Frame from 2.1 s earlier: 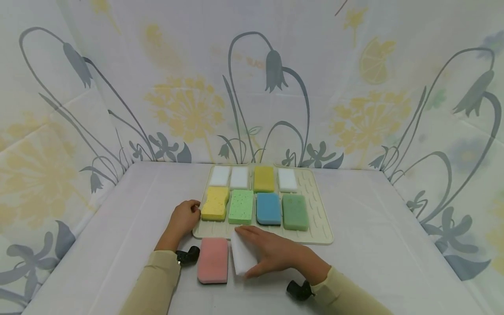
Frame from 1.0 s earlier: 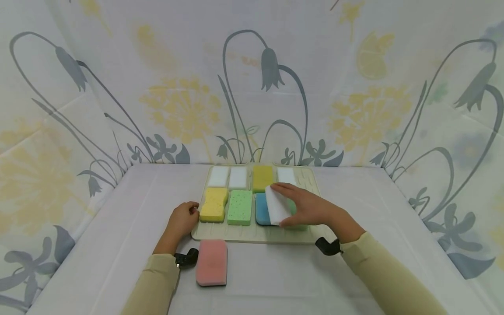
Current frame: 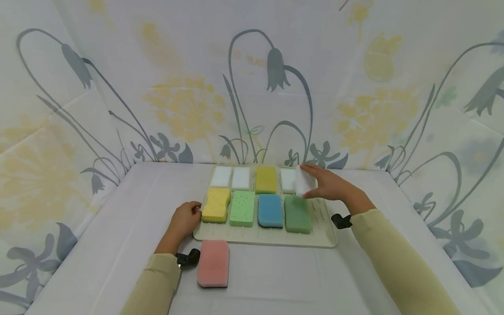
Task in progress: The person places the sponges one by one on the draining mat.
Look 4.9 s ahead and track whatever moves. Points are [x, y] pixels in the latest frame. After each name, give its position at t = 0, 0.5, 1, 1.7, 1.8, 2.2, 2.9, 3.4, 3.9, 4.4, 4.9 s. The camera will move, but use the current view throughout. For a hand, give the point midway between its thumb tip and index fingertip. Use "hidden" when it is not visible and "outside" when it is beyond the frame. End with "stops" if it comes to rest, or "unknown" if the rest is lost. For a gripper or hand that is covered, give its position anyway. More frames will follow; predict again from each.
right hand: [303, 181] [307, 179] [308, 181] [306, 184] [307, 184] [304, 185] [297, 190] [290, 202] [288, 202] [273, 209] [253, 220]

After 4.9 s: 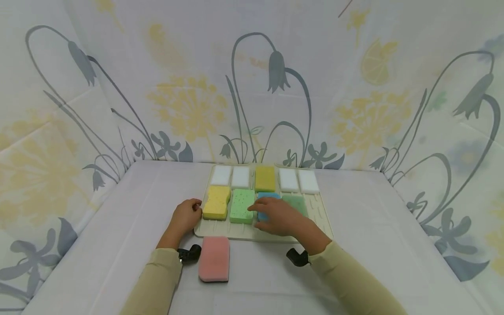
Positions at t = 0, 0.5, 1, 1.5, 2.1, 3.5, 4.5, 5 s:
pink sponge: [214, 258] [214, 258] [214, 258] [213, 259] [214, 259] [250, 233] [287, 211] [303, 205]
right hand: [254, 217] [234, 232] [217, 250] [209, 261] [208, 258] [246, 233] [285, 209] [301, 204]

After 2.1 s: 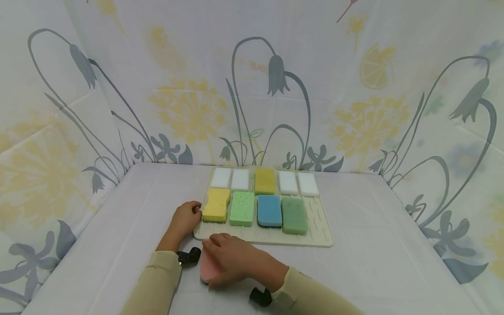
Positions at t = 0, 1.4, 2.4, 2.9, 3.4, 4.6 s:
pink sponge: [213, 262] [250, 236] [287, 213] [303, 207] [316, 208] [315, 214]
right hand: [207, 261] [246, 235] [285, 211] [300, 206] [313, 206] [310, 212]

